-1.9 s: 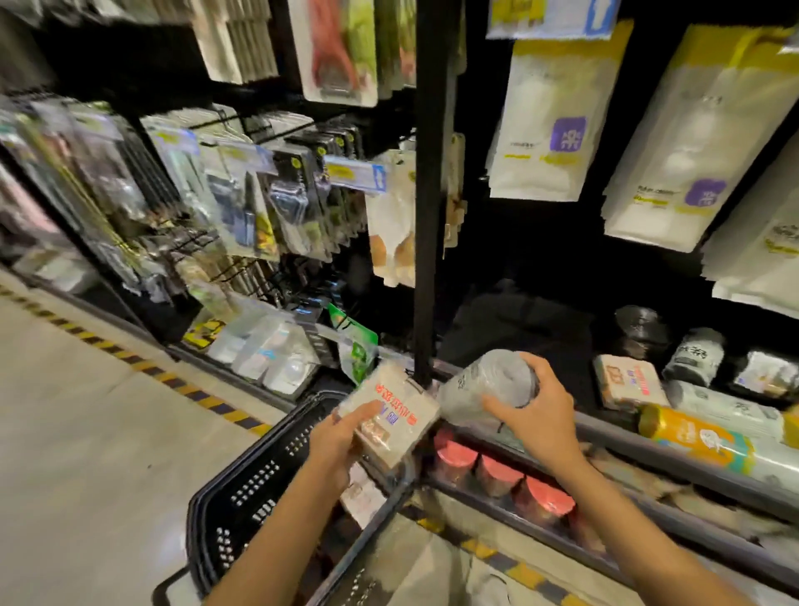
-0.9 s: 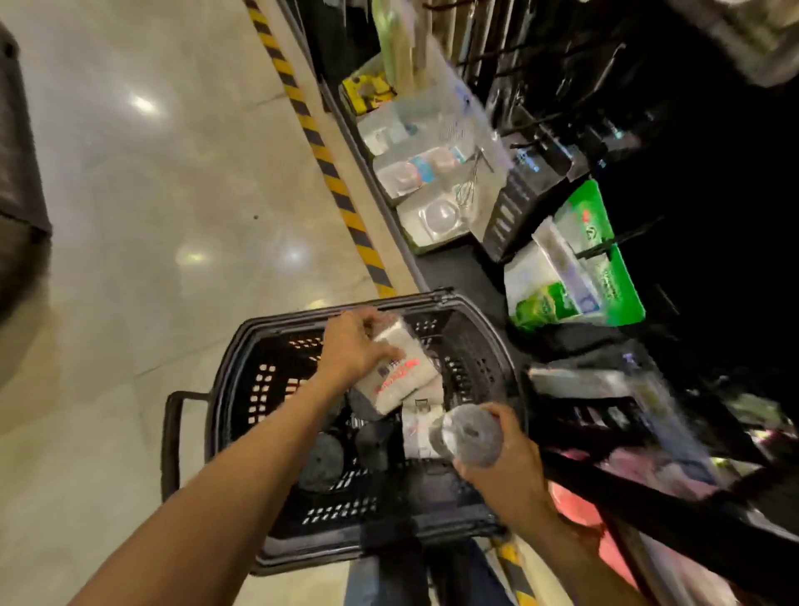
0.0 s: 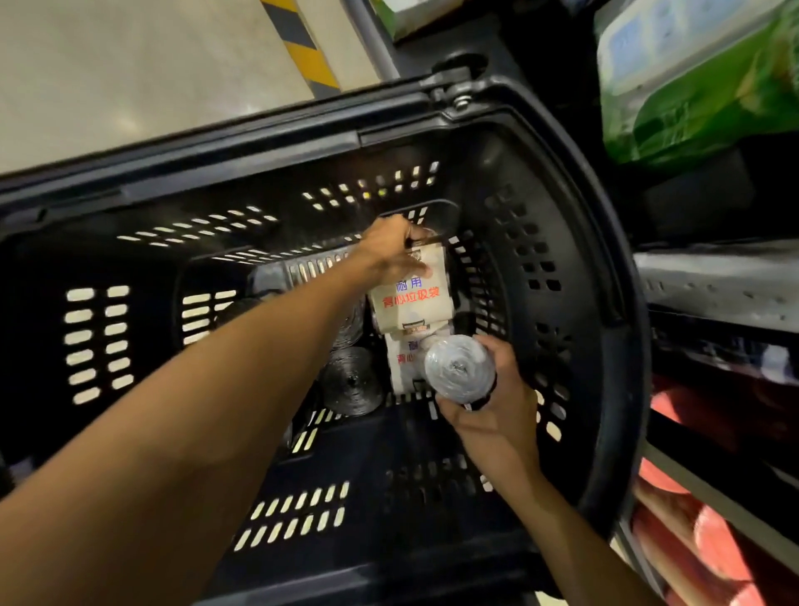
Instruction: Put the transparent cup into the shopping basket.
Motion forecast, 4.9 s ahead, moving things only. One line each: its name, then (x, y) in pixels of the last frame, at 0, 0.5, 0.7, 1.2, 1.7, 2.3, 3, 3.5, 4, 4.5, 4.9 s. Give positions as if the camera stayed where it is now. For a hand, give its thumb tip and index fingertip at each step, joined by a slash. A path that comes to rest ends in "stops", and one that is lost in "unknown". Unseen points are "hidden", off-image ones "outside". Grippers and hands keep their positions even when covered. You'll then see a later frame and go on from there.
translucent grey cup-shaped roll: (456, 366) (453, 363) (453, 362) (481, 392) hidden hidden hidden hidden hidden outside outside
left hand: (427, 275)/(423, 242) (432, 265)/(428, 240) (431, 260)/(425, 236) (391, 324)/(381, 294) unknown
right hand: (435, 398)/(464, 340) (432, 391)/(460, 338) (428, 386)/(460, 336) (454, 427)/(505, 350) unknown

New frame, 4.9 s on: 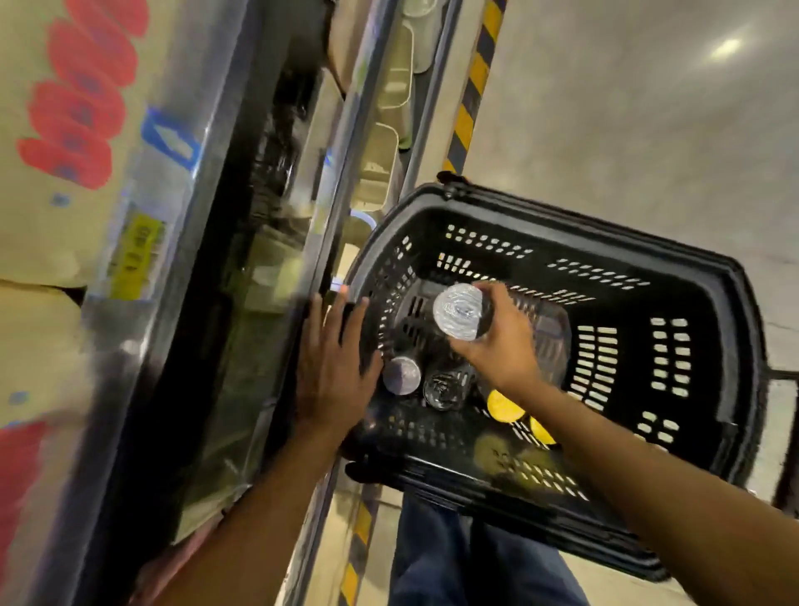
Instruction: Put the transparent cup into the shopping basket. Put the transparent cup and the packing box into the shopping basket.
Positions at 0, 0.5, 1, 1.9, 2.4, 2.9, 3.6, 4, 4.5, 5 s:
translucent grey cup-shaped roll: (461, 312) (400, 327) stops
left hand: (375, 354)/(359, 299) (362, 339)/(347, 290) (365, 339)/(348, 293) (409, 477)/(359, 385) unknown
right hand: (447, 340)/(469, 294) (400, 348)/(402, 307) (390, 351)/(402, 312) (515, 448)/(510, 359) unknown

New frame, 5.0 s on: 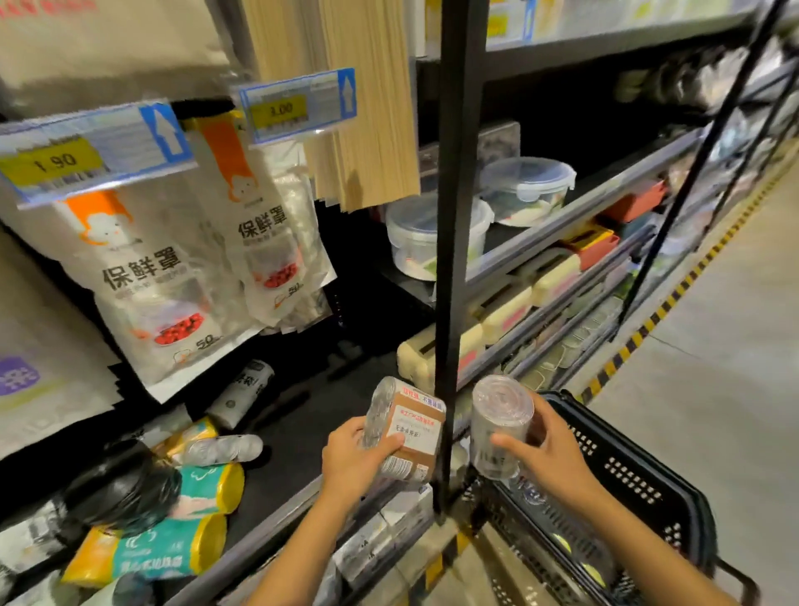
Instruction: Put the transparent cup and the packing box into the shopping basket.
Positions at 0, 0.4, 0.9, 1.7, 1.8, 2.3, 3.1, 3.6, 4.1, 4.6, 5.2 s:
white bag pack with brown back label: (404, 430) (504, 439) (546, 397) (512, 450) (511, 458) (515, 452) (517, 444) (537, 423) (432, 497) outside hidden
translucent white cup-shaped roll: (499, 425) (626, 444) (645, 404) (542, 440) (536, 444) (521, 450) (521, 453) (521, 453) (521, 453) hidden hidden
left hand: (401, 437)/(387, 425) (515, 444)/(490, 435) (552, 393)/(534, 390) (509, 447)/(503, 443) (506, 458)/(504, 450) (517, 448)/(508, 451) (514, 440)/(509, 438) (536, 420)/(531, 422) (436, 499)/(426, 505) unknown
right hand: (490, 438)/(502, 388) (610, 448)/(634, 409) (626, 413)/(644, 383) (536, 448)/(546, 433) (531, 452)/(540, 437) (517, 459)/(525, 443) (531, 449)/(539, 442) (581, 423)/(583, 423) (497, 464)/(483, 440) outside unknown

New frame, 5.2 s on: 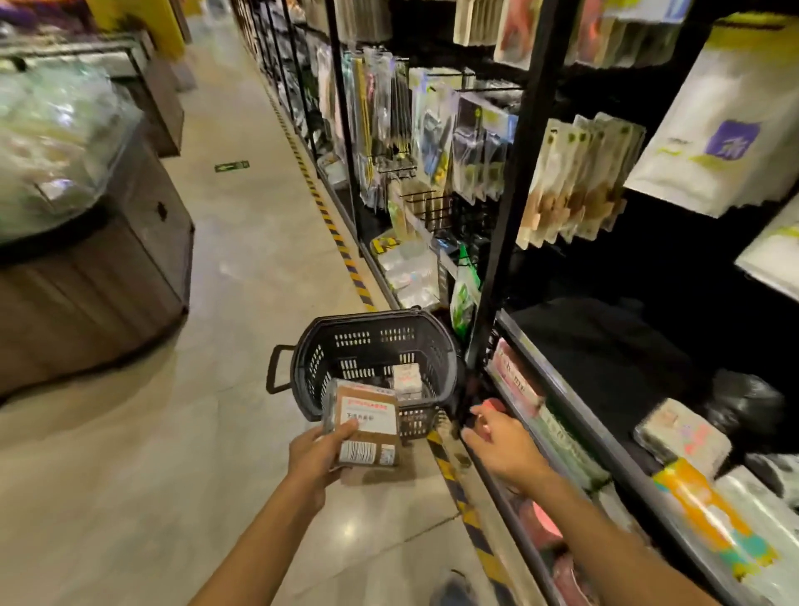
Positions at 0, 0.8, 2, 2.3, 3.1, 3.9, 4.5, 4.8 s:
white bag pack with brown back label: (363, 425) (376, 328) (401, 346) (398, 349) (406, 392) (409, 399) (409, 395) (412, 384)
left hand: (355, 422)/(350, 422) (377, 338)/(368, 342) (394, 347)/(409, 364) (391, 343)/(411, 358) (411, 393)/(394, 405) (412, 403)/(393, 410) (410, 401)/(391, 403) (405, 387)/(396, 388)
right hand: (463, 428)/(468, 410) (419, 319)/(423, 310) (429, 346)/(432, 323) stops

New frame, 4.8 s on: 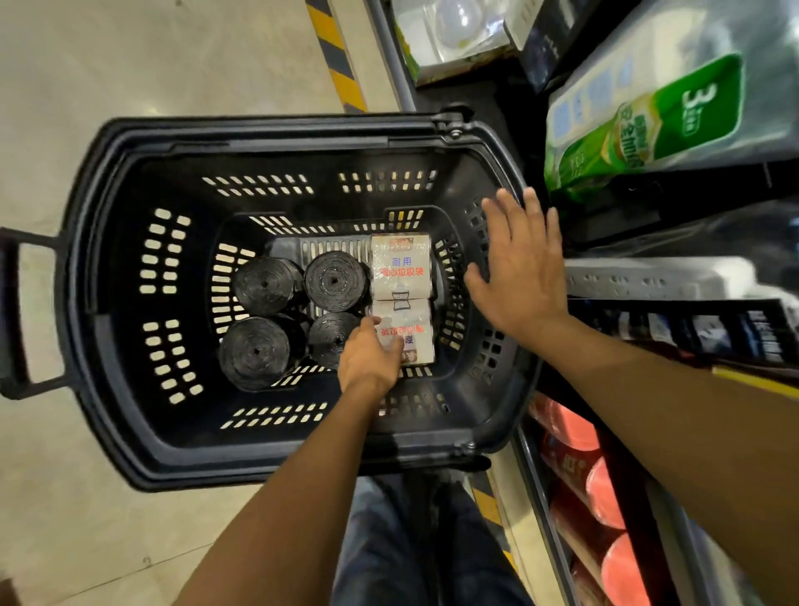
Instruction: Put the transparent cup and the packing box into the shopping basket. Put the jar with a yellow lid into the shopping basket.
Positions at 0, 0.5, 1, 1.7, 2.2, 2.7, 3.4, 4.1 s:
left hand: (399, 334)/(378, 320) (348, 456)/(320, 402) unknown
right hand: (470, 262)/(489, 195) (465, 438)/(487, 333) unknown

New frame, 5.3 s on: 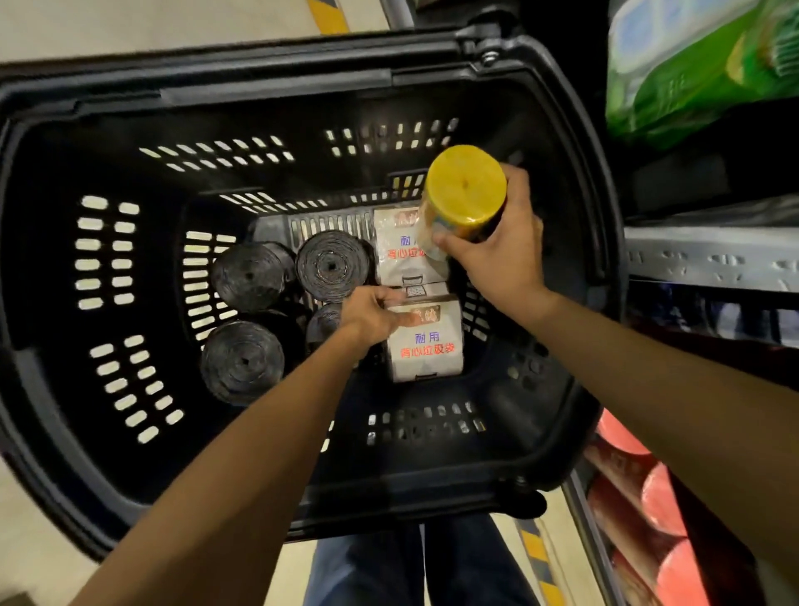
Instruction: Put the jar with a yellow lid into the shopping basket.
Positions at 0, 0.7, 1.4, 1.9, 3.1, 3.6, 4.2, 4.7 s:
white bag pack with red and blue lettering: (423, 336) (428, 357) (428, 357) (428, 357) hidden hidden hidden hidden
orange jar-shaped roll with yellow top: (461, 200) (471, 223) hidden hidden hidden outside outside outside
left hand: (419, 322)/(405, 305) (422, 298)/(403, 271) unknown
right hand: (433, 235)/(482, 175) (440, 257)/(491, 194) unknown

